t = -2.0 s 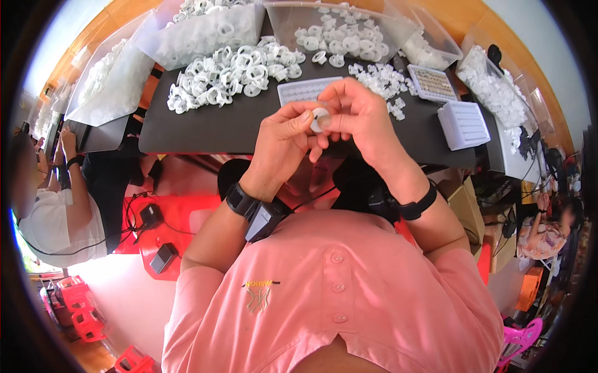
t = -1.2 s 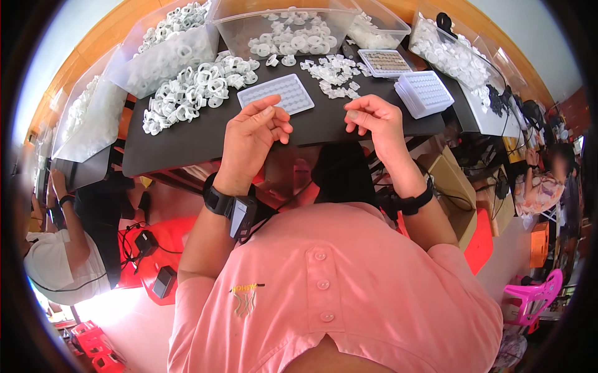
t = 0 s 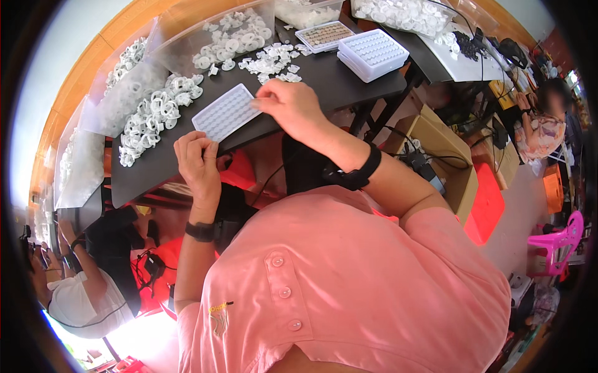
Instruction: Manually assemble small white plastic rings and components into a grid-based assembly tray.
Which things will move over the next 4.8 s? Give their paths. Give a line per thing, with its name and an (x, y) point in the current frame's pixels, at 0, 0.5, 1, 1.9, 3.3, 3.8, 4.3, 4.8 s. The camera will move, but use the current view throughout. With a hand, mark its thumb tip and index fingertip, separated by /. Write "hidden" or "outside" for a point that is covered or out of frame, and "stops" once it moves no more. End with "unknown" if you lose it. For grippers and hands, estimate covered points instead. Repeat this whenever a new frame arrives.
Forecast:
empty white grid tray: (226, 113) (215, 111) (375, 31) (372, 54) hidden hidden hidden hidden
left hand: (213, 144)/(209, 144) (217, 149)/(212, 148) (284, 90)/(286, 85) (332, 46)/(326, 48) (307, 28)/(300, 32) (299, 32)/(296, 36) (301, 43)/(297, 38) (296, 37)/(292, 32)
right hand: (254, 105)/(264, 100) (235, 96)/(239, 88) (406, 32)/(406, 30) (408, 41)/(407, 45) (339, 24)/(338, 27) (343, 30)/(339, 29) (348, 35)/(335, 29) (346, 32)/(333, 24)

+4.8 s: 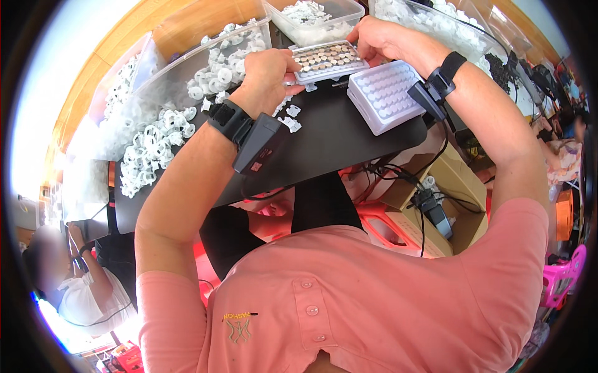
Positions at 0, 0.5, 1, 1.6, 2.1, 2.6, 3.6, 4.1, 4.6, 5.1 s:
grid tray of button cells: (327, 62) (324, 60) (301, 72) (228, 157) (218, 151) stops
left hand: (297, 67)/(295, 57) (288, 68)/(287, 54) (256, 89)/(256, 71) (193, 173)/(191, 154) (211, 181)/(191, 154) (218, 178)/(193, 157) (217, 184)/(193, 161) (212, 186)/(192, 161) stops
right hand: (362, 54)/(347, 42) (363, 54)/(347, 39) (343, 60)/(330, 41) (261, 140)/(250, 117) (265, 158)/(253, 141) (336, 84)/(329, 75) (396, 66)/(393, 59) (387, 59)/(383, 60) (371, 73)/(369, 70) (369, 72)/(361, 65)

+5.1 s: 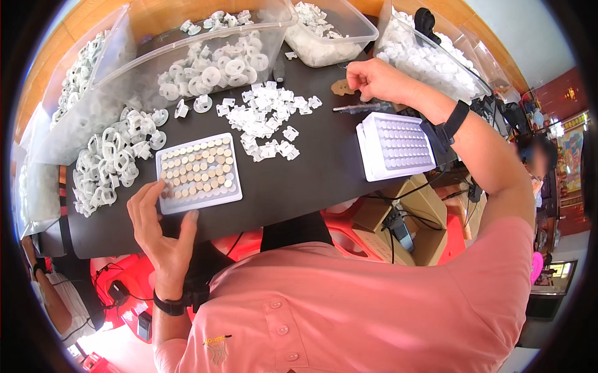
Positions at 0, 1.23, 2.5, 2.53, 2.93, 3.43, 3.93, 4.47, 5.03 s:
stack of white grid trays: (395, 146) (395, 146) (396, 137) (396, 137) (393, 135) (393, 146) (395, 171) (363, 144) (362, 151)
left hand: (186, 215)/(164, 183) (193, 207)/(165, 186) (186, 209)/(167, 189) (186, 209)/(167, 190) (182, 230)/(167, 210) (362, 171)/(332, 133) (378, 170)/(375, 127) (329, 164)/(335, 105) (331, 170)/(330, 126)
right hand: (364, 97)/(358, 88) (228, 179)/(221, 169) (422, 150)/(424, 141) (420, 150)/(422, 142) (419, 153)/(415, 152) (420, 162)/(409, 158) (409, 196)/(428, 155) (361, 174)/(396, 115) (359, 177)/(389, 128)

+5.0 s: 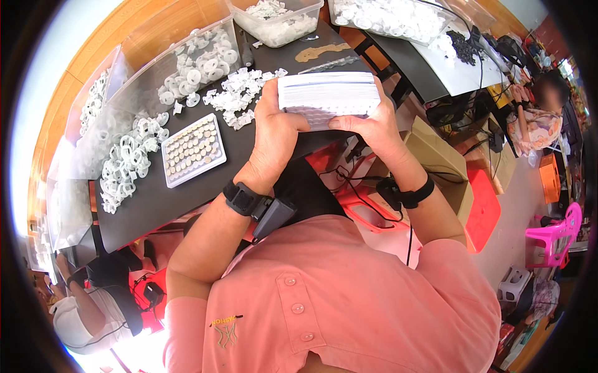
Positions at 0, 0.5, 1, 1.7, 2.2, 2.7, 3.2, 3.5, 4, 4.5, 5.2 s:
stack of white grid trays: (328, 99) (345, 72) (325, 39) (311, 45) stops
grid tray of button cells: (193, 150) (193, 150) (193, 150) (193, 150) (185, 155) (176, 150) (158, 164) stops
white plastic ring: hidden hidden hidden hidden hidden hidden hidden (159, 175) (162, 182) (143, 182) (177, 177)
left hand: (303, 122)/(294, 86) (313, 114)/(285, 78) (212, 194)/(209, 162) (173, 201)/(155, 182) (191, 191)/(168, 168) (185, 183)/(167, 161) (150, 159)/(144, 157) (158, 180)/(154, 178) (168, 184)/(158, 174) (131, 188)/(138, 173) (165, 178)/(176, 162)
right hand: (331, 123)/(349, 73) (365, 70)/(365, 49) (331, 24)/(335, 30) (342, 45)/(347, 37) (231, 161)/(221, 151) (237, 147)/(228, 136) (234, 152)/(225, 141) (232, 151)/(226, 140) (233, 152)/(225, 141) (233, 145)/(231, 136) (181, 188)/(165, 172)

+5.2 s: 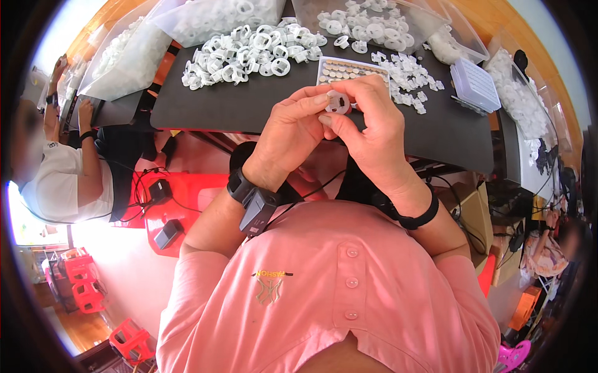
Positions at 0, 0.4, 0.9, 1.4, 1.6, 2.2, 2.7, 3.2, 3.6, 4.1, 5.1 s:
white plastic ring: (337, 103) (340, 105) (344, 110) (321, 95) (302, 80) (329, 107) (352, 113) (354, 113) (355, 114) (352, 118) (349, 116)
left hand: (320, 94)/(336, 88) (323, 97)/(337, 91) (327, 99)/(341, 98) (304, 91)/(321, 86) (286, 79)/(301, 69) (314, 105)/(328, 95) (340, 113)/(354, 104) unknown
right hand: (334, 115)/(340, 91) (344, 118)/(338, 89) (349, 123)/(342, 92) (353, 118)/(353, 91) (347, 116)/(350, 108) (367, 127)/(368, 122) (393, 111)/(395, 104) (393, 109)/(395, 107) (368, 117)/(371, 116) (355, 122)/(362, 121) (389, 116)/(388, 112)

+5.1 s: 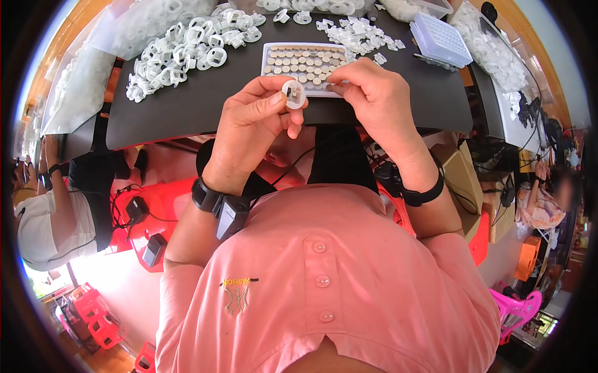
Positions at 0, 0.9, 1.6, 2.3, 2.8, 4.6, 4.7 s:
white plastic ring: (293, 94) (295, 92) (294, 95) (289, 94) (291, 115) (298, 91) (298, 88)
silver button cell: hidden (302, 93) (301, 99) (296, 97) (298, 117) hidden hidden
left hand: (278, 92)/(292, 83) (280, 89)/(296, 82) (282, 93)/(294, 84) (278, 93)/(289, 86) (274, 115)/(289, 105) (294, 98)/(297, 74) (294, 96)/(296, 72)
right hand: (343, 85)/(340, 81) (310, 86)/(313, 80) (302, 97)/(307, 97) (297, 95)/(300, 93) (297, 114)/(300, 109) (340, 99)/(337, 91) (341, 98)/(339, 90)

